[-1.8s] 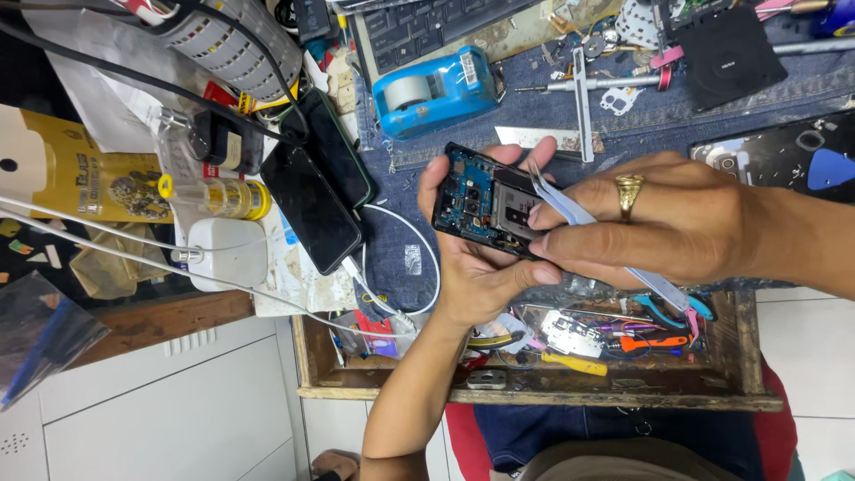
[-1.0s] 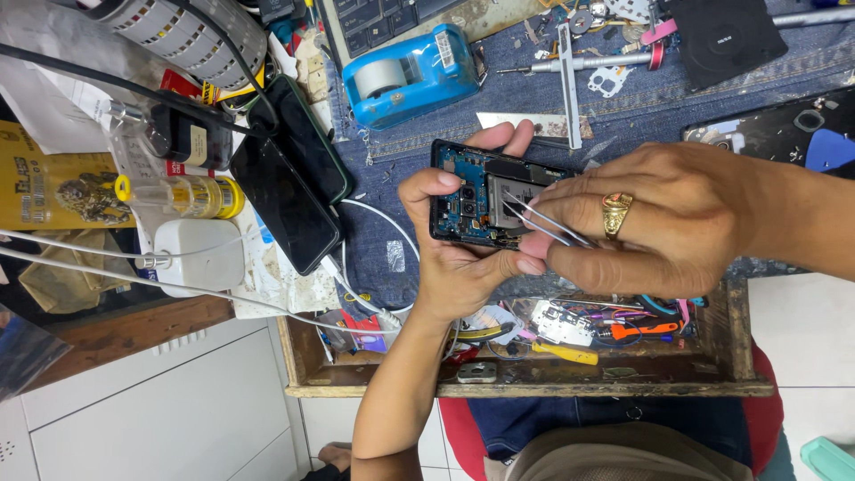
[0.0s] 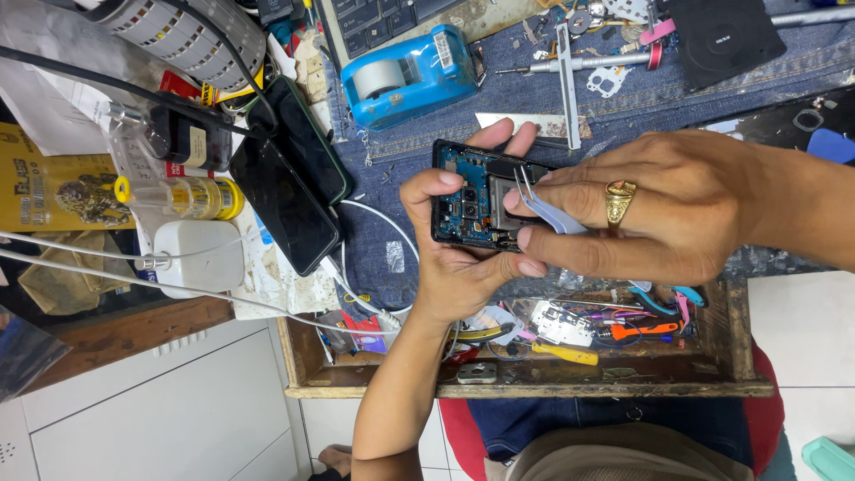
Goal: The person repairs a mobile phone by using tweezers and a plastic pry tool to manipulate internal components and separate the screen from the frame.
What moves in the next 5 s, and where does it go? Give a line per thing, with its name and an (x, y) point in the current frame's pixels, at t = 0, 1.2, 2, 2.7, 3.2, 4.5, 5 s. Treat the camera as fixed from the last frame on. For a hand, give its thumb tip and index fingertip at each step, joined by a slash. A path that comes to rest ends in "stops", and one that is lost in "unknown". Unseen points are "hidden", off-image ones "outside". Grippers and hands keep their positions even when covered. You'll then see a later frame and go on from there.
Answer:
opened smartphone with exposed battery and blue circuit board: (505, 202) (506, 200) (507, 200) (324, 173) (353, 191) (512, 290) (512, 287)
light blue curved tweezers: (572, 230) (576, 244) (568, 239) (576, 208) (577, 210) (634, 178) (626, 193)
left hand: (541, 270)/(460, 190) (535, 268)/(458, 189) (537, 269)/(463, 180) (295, 236)/(196, 186) (295, 243)/(237, 160) (497, 233)/(562, 230) (498, 229)/(562, 232)
right hand: (560, 262)/(535, 230) (548, 274)/(524, 260) (556, 281)/(535, 252) (555, 203)/(547, 197) (555, 233)/(557, 207) (567, 227)/(548, 206) (568, 233)/(554, 218)

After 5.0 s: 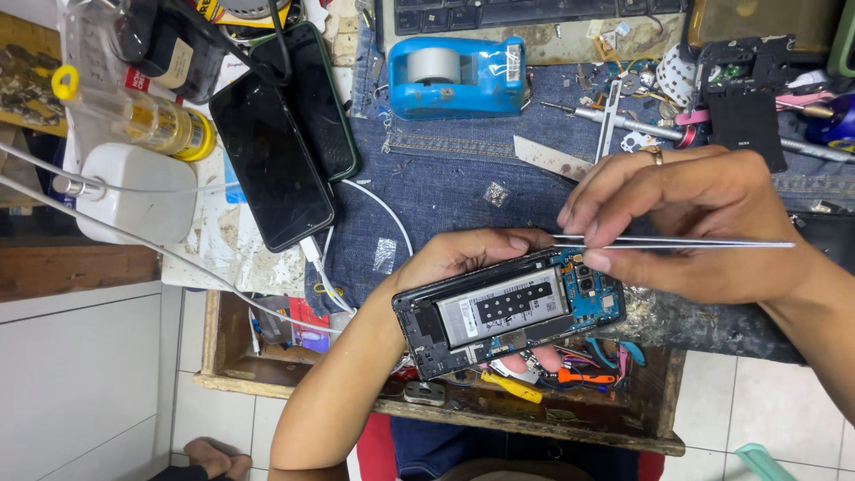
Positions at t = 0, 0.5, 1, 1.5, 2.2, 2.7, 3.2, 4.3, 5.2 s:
opened smartphone with exposed battery and blue circuit board: (509, 305) (510, 303) (512, 301) (513, 302) (509, 306) (526, 311) (512, 302) stops
light blue curved tweezers: (675, 243) (675, 218) (660, 208) (658, 211) (687, 234) (697, 233) (695, 216) (668, 222) (676, 240)
left hand: (511, 245)/(567, 262) (509, 239)/(565, 251) (509, 239)/(576, 247) (508, 239)/(578, 242) (528, 303)/(577, 248) (541, 331)/(575, 253) (517, 282)/(582, 232) (498, 258)/(575, 265) (494, 254)/(569, 259)
right hand: (601, 266)/(599, 249) (603, 267)/(602, 249) (591, 253)/(586, 238) (586, 253)/(586, 239) (617, 285)/(623, 273) (634, 289)/(644, 278) (625, 263)/(629, 248) (589, 259)/(595, 249) (583, 262)/(594, 247)

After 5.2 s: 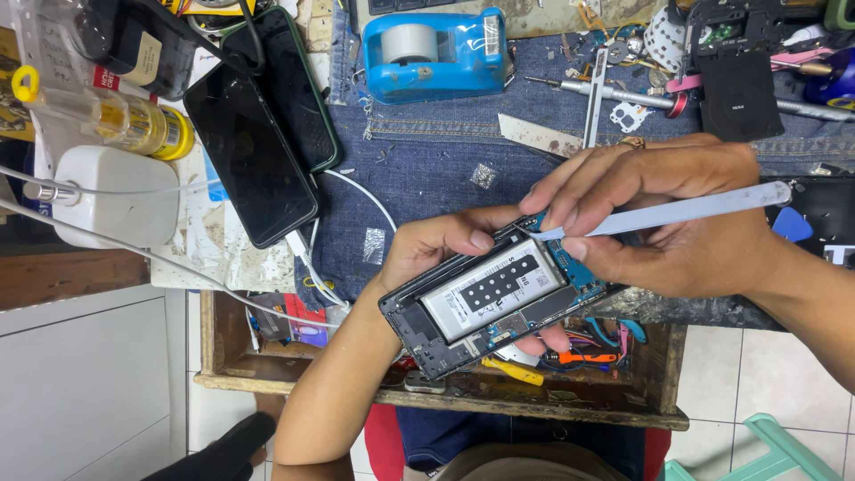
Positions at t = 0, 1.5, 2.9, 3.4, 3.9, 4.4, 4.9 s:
light blue curved tweezers: (661, 214) (663, 207) (661, 212) (662, 196) (666, 199) (665, 199) (672, 210)
left hand: (476, 237)/(553, 239) (482, 236)/(555, 247) (478, 238)/(549, 251) (484, 253)/(561, 247) (485, 252)/(563, 248) (487, 260)/(559, 259) (477, 252)/(558, 256)

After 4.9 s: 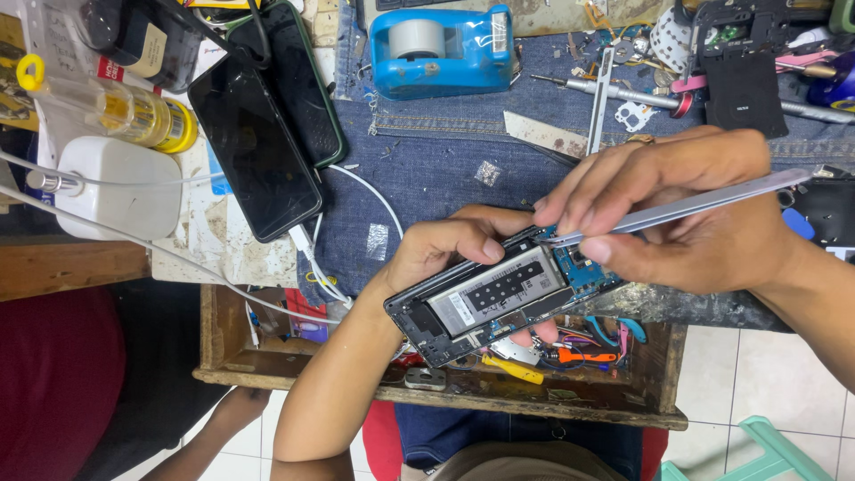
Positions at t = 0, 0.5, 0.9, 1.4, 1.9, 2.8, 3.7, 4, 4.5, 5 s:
light blue curved tweezers: (677, 208) (653, 230) (653, 231) (652, 232) (659, 230) (665, 219) (669, 227) (663, 228) (660, 237) (661, 213)
left hand: (480, 249)/(560, 255) (481, 250)/(557, 248) (482, 251)/(558, 249) (484, 253)/(562, 251) (492, 260)/(561, 263) (474, 242)/(551, 260) (478, 247)/(557, 262) (470, 243)/(555, 258) (464, 242)/(544, 272) (477, 257)/(554, 262)
right hand: (585, 248)/(597, 230) (564, 257)/(571, 248) (563, 258)/(571, 249) (564, 263)/(570, 251) (567, 264)/(576, 251) (570, 248)/(577, 232) (567, 247)/(578, 238) (562, 250)/(577, 243) (562, 266)/(581, 249) (574, 253)/(579, 238)

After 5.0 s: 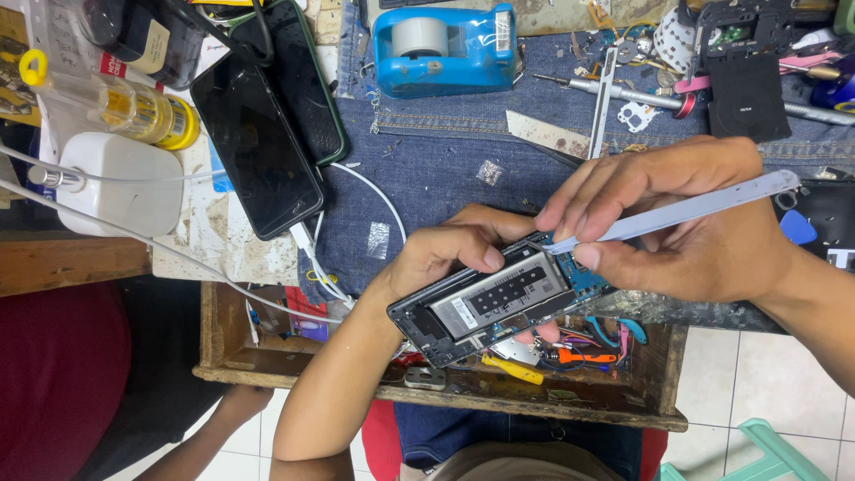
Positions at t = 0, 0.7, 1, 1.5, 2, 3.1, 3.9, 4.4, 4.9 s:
opened smartphone with exposed battery and blue circuit board: (506, 291) (508, 242) (509, 238) (511, 238) (511, 238) (503, 218) (521, 221) (522, 222) (527, 227)
light blue curved tweezers: (671, 214) (712, 260) (687, 255) (689, 249) (686, 249) (624, 254) (614, 269) (614, 269) (622, 267)
left hand: (483, 256)/(560, 262) (523, 280)/(533, 151) (519, 273)/(530, 151) (522, 275)/(530, 151) (522, 276)/(529, 156) (521, 225)/(524, 203) (539, 227)/(537, 214) (537, 230)/(536, 217) (544, 231)/(544, 214)
right hand: (581, 254)/(587, 238) (598, 262)/(624, 251) (581, 264)/(603, 246) (584, 257)/(605, 235) (580, 254)/(604, 234) (560, 211)/(586, 201) (551, 222)/(582, 211) (546, 235)/(578, 213) (565, 225)/(581, 211)

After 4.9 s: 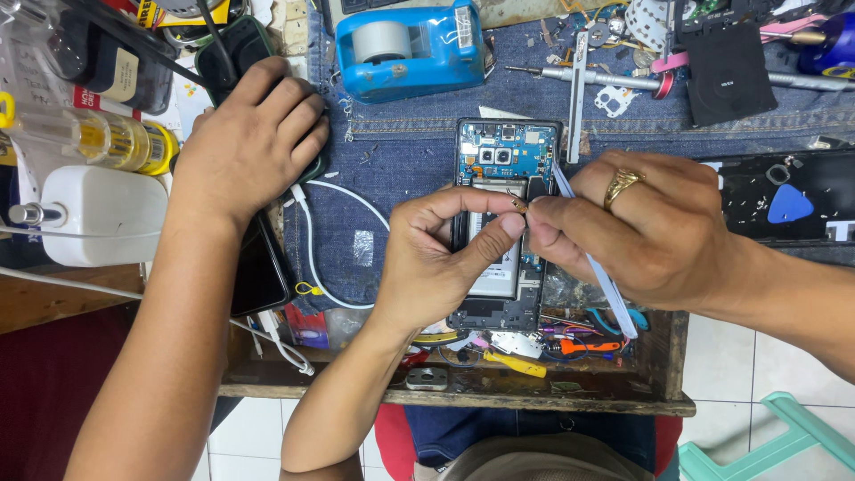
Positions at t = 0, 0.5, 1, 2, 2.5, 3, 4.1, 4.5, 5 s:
opened smartphone with exposed battery and blue circuit board: (502, 223) (496, 217) (501, 216) (521, 230) (532, 236) stops
light blue curved tweezers: (594, 257) (604, 200) (604, 184) (605, 189) (607, 165) (606, 171) (604, 176) (598, 177) (613, 171)
left hand: (519, 225)/(518, 209) (510, 228)/(508, 218) (533, 253)/(490, 195) (506, 227)/(487, 127) (511, 242)/(497, 143) (516, 242)/(504, 142) (513, 235)/(503, 156) stops
right hand: (536, 219)/(548, 204) (542, 191)/(534, 160) (543, 197)/(543, 184) (534, 183)/(542, 151) (522, 216)/(518, 136) (520, 223)/(518, 140) (518, 225)/(525, 154) (516, 223)/(523, 157) (523, 202)/(524, 157)

